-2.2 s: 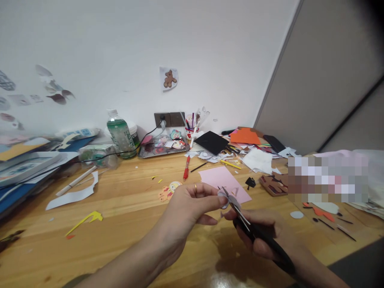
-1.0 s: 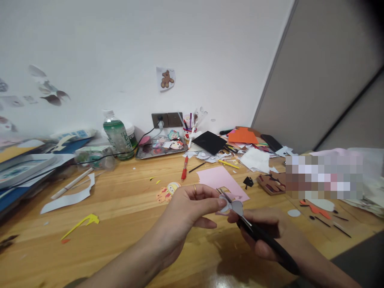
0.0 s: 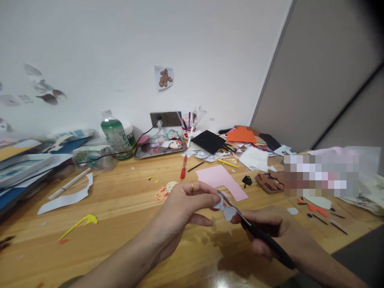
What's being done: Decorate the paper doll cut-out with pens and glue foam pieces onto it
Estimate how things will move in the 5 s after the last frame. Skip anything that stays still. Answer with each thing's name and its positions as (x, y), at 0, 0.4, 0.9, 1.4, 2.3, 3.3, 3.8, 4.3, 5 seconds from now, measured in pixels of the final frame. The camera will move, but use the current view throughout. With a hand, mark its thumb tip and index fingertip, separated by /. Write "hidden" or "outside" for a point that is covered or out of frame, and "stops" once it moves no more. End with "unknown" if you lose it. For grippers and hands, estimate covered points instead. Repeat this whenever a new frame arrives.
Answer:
black-handled scissors: (252, 228) (252, 227) (248, 217) (234, 197) stops
small pink foam bow: (223, 208) (217, 205) (214, 201) (211, 196) (215, 197) (211, 196) (191, 179) (173, 176) (183, 172)
small white paper bow template: (224, 208) (218, 206) (214, 200) (212, 193) (217, 193) (233, 217) hidden hidden hidden
pink foam scrap with holes: (227, 230) (210, 230) stops
orange paper doll cut-out: (166, 191) (166, 191) (166, 191) (166, 191) (166, 191) (166, 191) (166, 191) (166, 191) (160, 184)
left hand: (222, 197)/(220, 199) (222, 196)/(219, 196) (225, 198)/(220, 193) (217, 190)/(214, 188) (217, 192)/(215, 188) (214, 189)/(213, 189) (193, 174)/(193, 174) (176, 172)/(179, 175) (173, 191)/(174, 182)
right hand: (244, 248)/(228, 228) (247, 246)/(226, 222) (236, 226)/(225, 206) (237, 202)/(235, 199) (225, 197)/(219, 185) (249, 223)/(234, 220) unknown

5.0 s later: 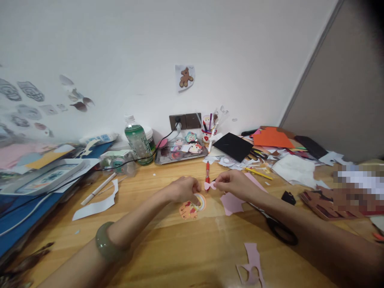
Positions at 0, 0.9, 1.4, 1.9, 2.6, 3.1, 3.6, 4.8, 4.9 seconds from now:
small pink foam bow: (210, 186) (205, 162) (200, 160) (199, 161) (201, 160) (202, 159) (200, 158) (204, 157) (203, 156)
left hand: (199, 207)/(199, 196) (209, 172)/(206, 164) (208, 169)/(206, 158) (204, 168)/(203, 159) (208, 168)/(206, 157) (203, 164)/(206, 156) (201, 163)/(202, 154) stops
right hand: (215, 184)/(217, 190) (210, 161)/(211, 165) (208, 158)/(210, 164) (208, 161)/(210, 165) (209, 160)/(210, 162) (211, 160)/(209, 157) (212, 157)/(208, 148) (215, 158)/(209, 149) (214, 158)/(210, 151)

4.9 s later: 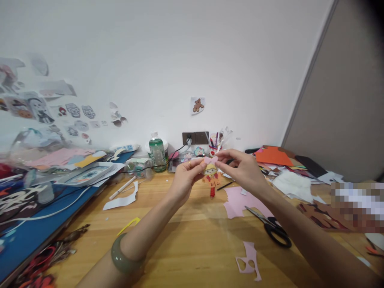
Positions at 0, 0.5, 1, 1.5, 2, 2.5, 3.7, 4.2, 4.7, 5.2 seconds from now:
orange paper doll cut-out: (211, 175) (213, 174) (214, 175) (210, 181) (207, 179) (211, 179) (217, 177) (217, 176) (215, 179) (218, 180)
left hand: (209, 164)/(211, 160) (203, 162)/(206, 157) (201, 162)/(203, 162) (206, 169)/(205, 169) (202, 168)/(201, 168) (208, 169)/(207, 167) (208, 164)/(209, 162) (209, 164)/(210, 162) (210, 166)/(209, 165) (212, 165)/(213, 165)
right hand: (218, 163)/(215, 158) (218, 162)/(218, 165) (217, 164)/(217, 166) (213, 170)/(214, 173) (223, 176)/(221, 179) unknown

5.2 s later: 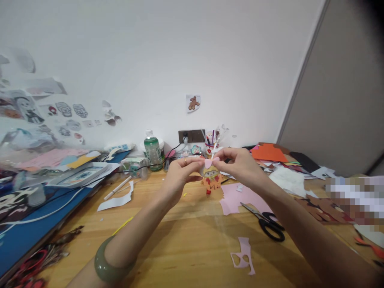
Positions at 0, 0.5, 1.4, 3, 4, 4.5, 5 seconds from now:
small pink foam bow: (211, 162) (210, 160) (213, 197) (210, 204) (214, 207) (215, 209) (219, 206)
orange paper doll cut-out: (211, 178) (211, 174) (203, 223) stops
left hand: (205, 162)/(207, 163) (206, 166)/(207, 160) (201, 206)/(201, 199) (74, 193)/(74, 201) unknown
right hand: (213, 161)/(214, 165) (214, 159)/(213, 162) (217, 195)/(217, 196) (211, 202)/(212, 204) (217, 205)/(217, 207) (218, 206)/(217, 210) (221, 204)/(222, 207)

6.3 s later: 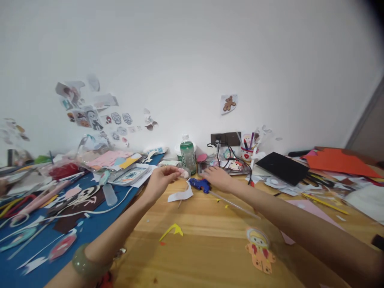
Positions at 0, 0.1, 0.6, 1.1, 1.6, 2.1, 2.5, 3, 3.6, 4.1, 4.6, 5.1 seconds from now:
small pink foam bow: (182, 173) (182, 173) (181, 161) (203, 156) (222, 172) (214, 174) (211, 168) (246, 173) (255, 164) (233, 158) (218, 154) (214, 156)
blue hot glue gun: (200, 185) (200, 185) (244, 133) (294, 118) (317, 114) (378, 94) outside (277, 150) (265, 153) (287, 136) (259, 141) (263, 140)
cream foam scrap with hole: hidden hidden hidden hidden hidden (217, 180) (217, 178) (254, 193) (267, 187) (242, 165) (227, 159) (236, 151)
left hand: (182, 173)/(184, 173) (179, 172)/(180, 172) (184, 163)/(181, 160) (208, 161)/(203, 160) (227, 175)/(222, 177) (216, 177)/(213, 178) (214, 169)/(213, 171) (249, 177)/(240, 178) (260, 170)/(249, 171) (231, 157)/(225, 160) (221, 155)/(217, 155) (216, 157)/(213, 156)
right hand: (209, 178)/(202, 177) (206, 179)/(201, 180) (237, 151)/(228, 142) (282, 130)/(275, 124) (301, 124)/(295, 119) (344, 105)/(345, 98) (367, 99)/(379, 94) (265, 166)/(261, 160) (262, 178)/(246, 164) (268, 151)/(267, 144) (244, 148)/(247, 147) (246, 150)/(248, 145)

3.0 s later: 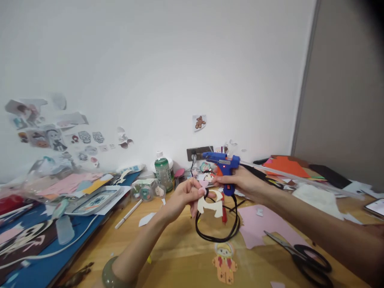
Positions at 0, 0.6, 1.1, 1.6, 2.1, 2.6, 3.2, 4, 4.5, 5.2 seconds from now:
small pink foam bow: (203, 186) (208, 178) (195, 173) (185, 170) (183, 171) (198, 174) (199, 174) (202, 174) (201, 176) (211, 170)
blue hot glue gun: (224, 164) (214, 168) (232, 152) (217, 156) (219, 155) (222, 157) (223, 157) (217, 159) (216, 160) (225, 160)
cream foam scrap with hole: (210, 204) (217, 198) (203, 178) (194, 174) (200, 166) (201, 164) (201, 164) (195, 171) (194, 171) (198, 187)
left hand: (205, 189)/(200, 191) (210, 183)/(205, 184) (192, 172)/(189, 175) (187, 171)/(185, 171) (185, 173)/(183, 172) (199, 175)/(197, 174) (201, 174)/(199, 172) (200, 176)/(202, 176) (201, 178)/(202, 176) (193, 192)/(194, 193)
right hand: (217, 178)/(216, 173) (211, 189)/(204, 177) (220, 164)/(221, 158) (207, 162)/(210, 161) (207, 165)/(210, 160) (209, 164)/(212, 161) (209, 164)/(214, 160) (206, 169)/(209, 164) (204, 173)/(206, 167) (213, 168)/(215, 164)

